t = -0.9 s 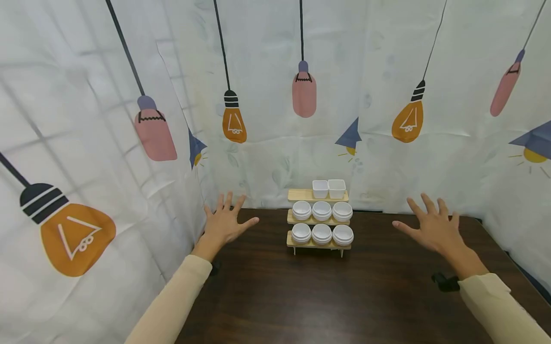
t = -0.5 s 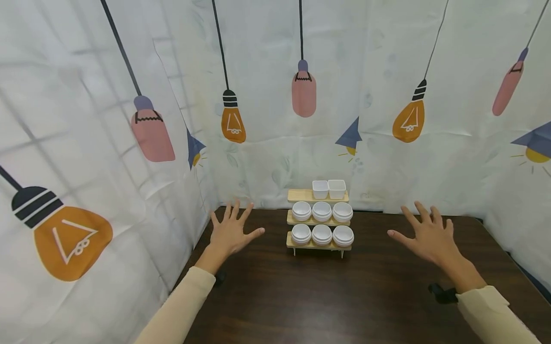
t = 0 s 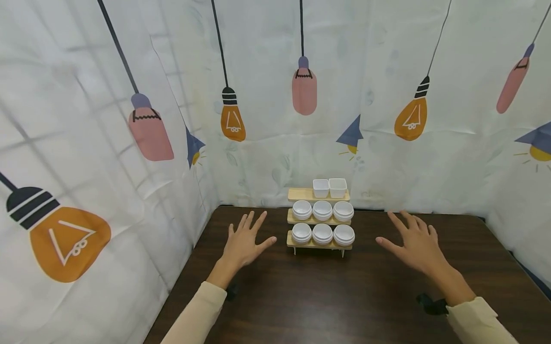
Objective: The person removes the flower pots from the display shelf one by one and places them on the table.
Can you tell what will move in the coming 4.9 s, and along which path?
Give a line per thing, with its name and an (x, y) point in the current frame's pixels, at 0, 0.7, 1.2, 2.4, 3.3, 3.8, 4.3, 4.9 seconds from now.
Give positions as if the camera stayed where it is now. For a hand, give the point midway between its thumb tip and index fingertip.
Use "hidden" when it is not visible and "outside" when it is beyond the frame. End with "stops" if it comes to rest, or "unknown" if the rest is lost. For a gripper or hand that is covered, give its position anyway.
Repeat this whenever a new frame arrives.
left hand: (262, 226) (271, 221) (274, 220) (279, 231) (284, 235) stops
right hand: (378, 226) (362, 223) (357, 214) (346, 184) (334, 182) (332, 184) (332, 186) (339, 184)

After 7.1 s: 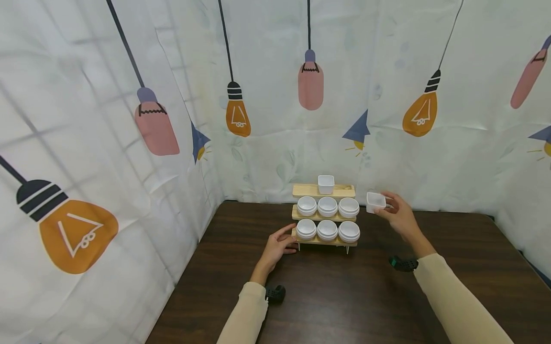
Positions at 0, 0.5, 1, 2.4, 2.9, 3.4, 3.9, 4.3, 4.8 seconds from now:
small white square flower pot: (375, 203) (374, 209) (372, 213) (374, 220) (373, 219) stops
right hand: (372, 201) (371, 206) (370, 210) (370, 220) stops

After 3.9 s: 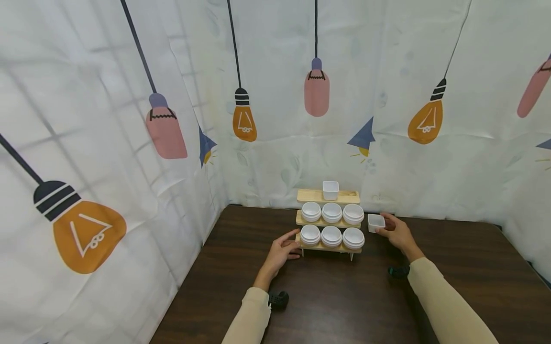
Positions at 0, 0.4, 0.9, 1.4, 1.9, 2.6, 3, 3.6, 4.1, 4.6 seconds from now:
right hand: (373, 223) (373, 223) (374, 223) (375, 223) (378, 224) (379, 217) (362, 194) (338, 184) (329, 185) (327, 186)

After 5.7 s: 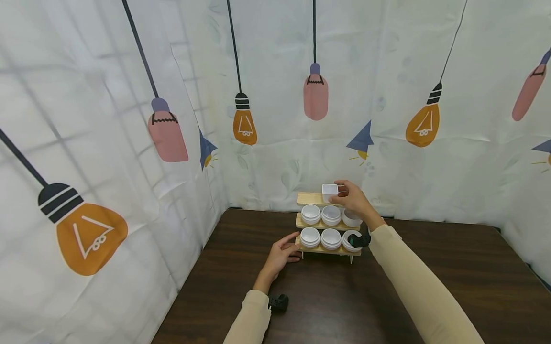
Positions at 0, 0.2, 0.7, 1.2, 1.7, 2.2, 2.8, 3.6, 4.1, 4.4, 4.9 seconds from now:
small white square flower pot: (330, 192) (330, 192) (330, 192) (332, 190) (336, 188) (342, 187) (352, 189) (361, 193) (368, 198) (373, 199) (379, 203)
right hand: (325, 191) (325, 191) (326, 192) (327, 189) (331, 186) (338, 186) (347, 188) (357, 192) (365, 196) (370, 197) (376, 202)

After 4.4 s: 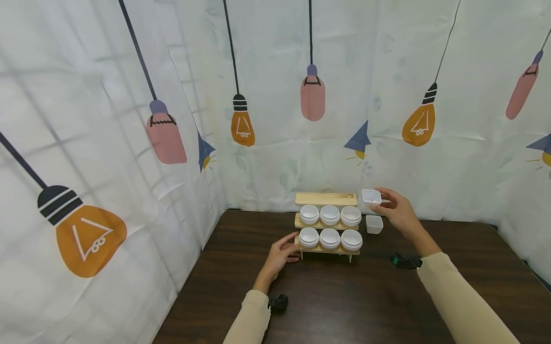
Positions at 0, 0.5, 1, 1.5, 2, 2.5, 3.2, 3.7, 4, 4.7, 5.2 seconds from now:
small white square flower pot: (371, 199) (377, 203) (383, 206) (387, 210) (390, 214) (393, 219) (395, 225) stops
right hand: (368, 196) (373, 201) (380, 205) (384, 209) (387, 213) (391, 218) (393, 226) stops

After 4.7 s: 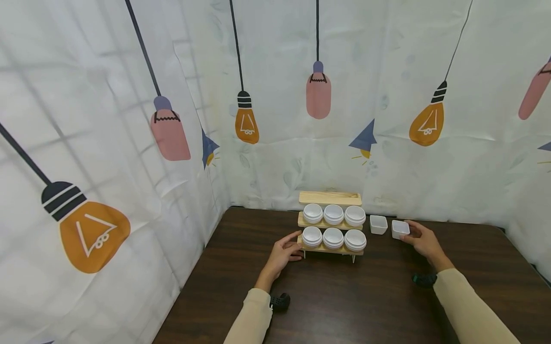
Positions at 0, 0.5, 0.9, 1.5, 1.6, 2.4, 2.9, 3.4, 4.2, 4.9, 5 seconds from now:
right hand: (398, 231) (398, 230) (398, 229) (399, 227) (399, 227) (399, 228) (402, 231) (404, 233) (371, 220) (358, 217) (356, 216)

